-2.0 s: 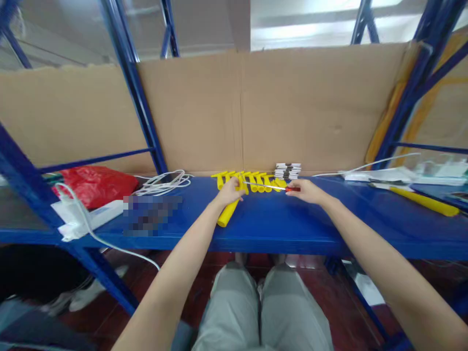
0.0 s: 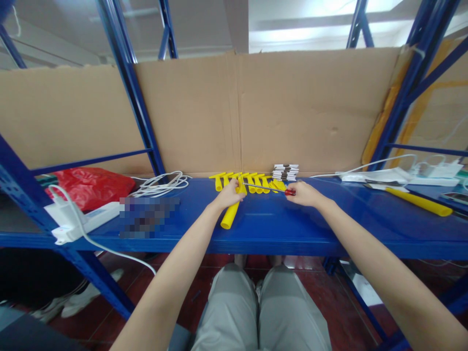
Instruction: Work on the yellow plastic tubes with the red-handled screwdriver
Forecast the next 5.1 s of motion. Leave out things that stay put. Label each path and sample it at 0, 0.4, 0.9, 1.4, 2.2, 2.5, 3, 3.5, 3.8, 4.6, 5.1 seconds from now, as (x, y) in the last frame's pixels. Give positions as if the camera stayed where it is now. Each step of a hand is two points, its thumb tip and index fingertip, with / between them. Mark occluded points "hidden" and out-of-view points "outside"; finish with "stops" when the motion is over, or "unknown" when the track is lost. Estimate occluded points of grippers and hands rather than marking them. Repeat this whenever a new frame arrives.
right hand: (288, 195)/(288, 197) (288, 194)/(289, 195) (288, 194)/(290, 197) (290, 194)/(292, 198) (291, 190)/(291, 188) (292, 189)/(291, 188) (291, 191)/(292, 191) (291, 192)/(291, 192) (292, 194)/(292, 195) stops

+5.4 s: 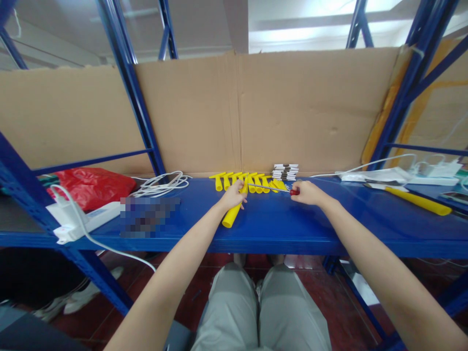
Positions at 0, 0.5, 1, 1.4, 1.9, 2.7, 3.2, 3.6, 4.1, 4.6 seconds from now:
red-handled screwdriver: (282, 190) (283, 191) (283, 191) (283, 192) (283, 193) (284, 197) (280, 202) (285, 200) stops
right hand: (294, 195)/(294, 196) (294, 196)/(296, 197) (293, 198)/(297, 200) (291, 200)/(293, 199) (290, 200)/(293, 197) (289, 205)/(295, 199) (284, 207)/(287, 202) (264, 193)/(264, 191) (251, 183)/(248, 185) (257, 181)/(254, 185)

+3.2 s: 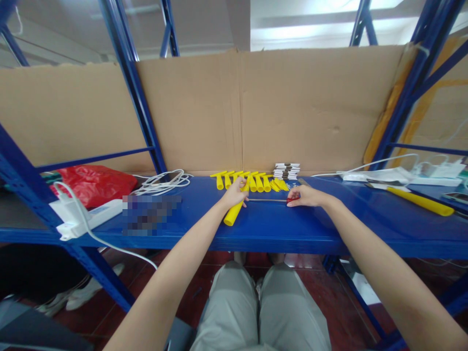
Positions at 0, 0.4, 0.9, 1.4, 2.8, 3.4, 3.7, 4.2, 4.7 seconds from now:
yellow plastic scraper with tube handle: (237, 206) (237, 206) (237, 206) (237, 206) (239, 203) (274, 191) (289, 186) (276, 181) (234, 188)
right hand: (285, 206)/(288, 201) (265, 192)/(265, 190) (252, 182)/(249, 184) (258, 180)/(255, 184) (305, 184)/(303, 186) (306, 184)/(302, 186) (306, 184)/(303, 186) (305, 186)/(300, 187) (304, 188)/(298, 192)

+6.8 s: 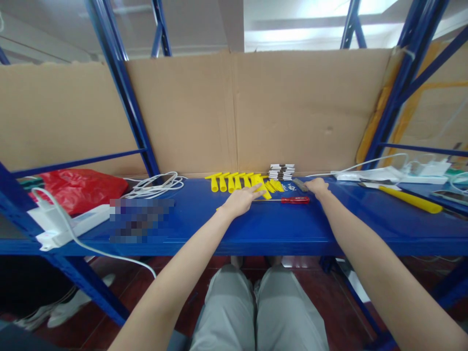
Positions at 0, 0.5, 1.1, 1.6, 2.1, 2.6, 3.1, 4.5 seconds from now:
left hand: (249, 197)/(265, 191) (248, 197)/(266, 192) (250, 197)/(266, 192) (253, 199)/(272, 194) (255, 198)/(270, 191) (257, 197)/(268, 192) (253, 194)/(264, 189) (246, 191)/(256, 182)
right hand: (301, 184)/(305, 184) (299, 182)/(306, 185) (280, 182)/(271, 171) (272, 187)/(257, 180) (272, 188)/(261, 187) (274, 187)/(261, 185) (276, 180)/(270, 179) (253, 183)/(251, 180)

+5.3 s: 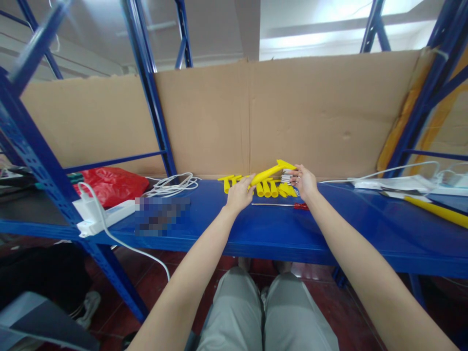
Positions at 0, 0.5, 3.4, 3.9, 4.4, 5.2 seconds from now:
yellow plastic scraper with tube handle: (268, 174) (253, 182) hidden hidden hidden hidden
yellow plastic scraper with tube handle: hidden hidden (270, 147) (277, 147) (282, 148) (238, 155)
black and white packaging card: hidden hidden (263, 135) (264, 134) (288, 137) (292, 152)
left hand: (252, 187)/(254, 175) (254, 190)/(252, 185) (247, 132)/(243, 127) (266, 138)/(267, 139) (276, 138)/(281, 140) (243, 144)/(243, 151)
right hand: (295, 163)/(293, 167) (289, 171)/(290, 172) (274, 154)/(275, 140) (280, 156)/(285, 138) (299, 143)/(298, 141) (304, 141)/(304, 144)

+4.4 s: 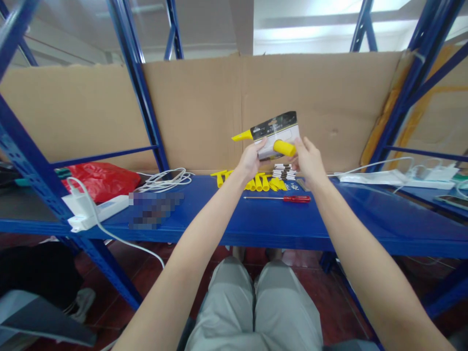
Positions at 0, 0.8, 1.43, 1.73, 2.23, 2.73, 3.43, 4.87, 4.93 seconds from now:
red-handled screwdriver: (282, 198) (282, 198) (282, 198) (282, 198) (282, 198) (282, 198) (283, 198) (283, 181) (283, 182)
yellow plastic scraper with tube handle: (272, 144) (230, 151) (232, 171) (237, 175) (237, 176) (234, 170) (229, 186) (230, 200) (230, 200)
black and white packaging card: (276, 134) (280, 148) (293, 156) (285, 157) (282, 163) stops
left hand: (266, 134)/(272, 137) (235, 140)/(236, 147) (241, 173)/(239, 169) (243, 177)/(244, 171) (244, 177)/(241, 168) (235, 170)/(227, 160) (235, 168)/(231, 168) (244, 186)/(246, 187) (243, 187)/(246, 188)
right hand: (287, 139)/(287, 138) (292, 137)/(292, 140) (300, 159)/(299, 157) (292, 159)/(291, 158) unknown

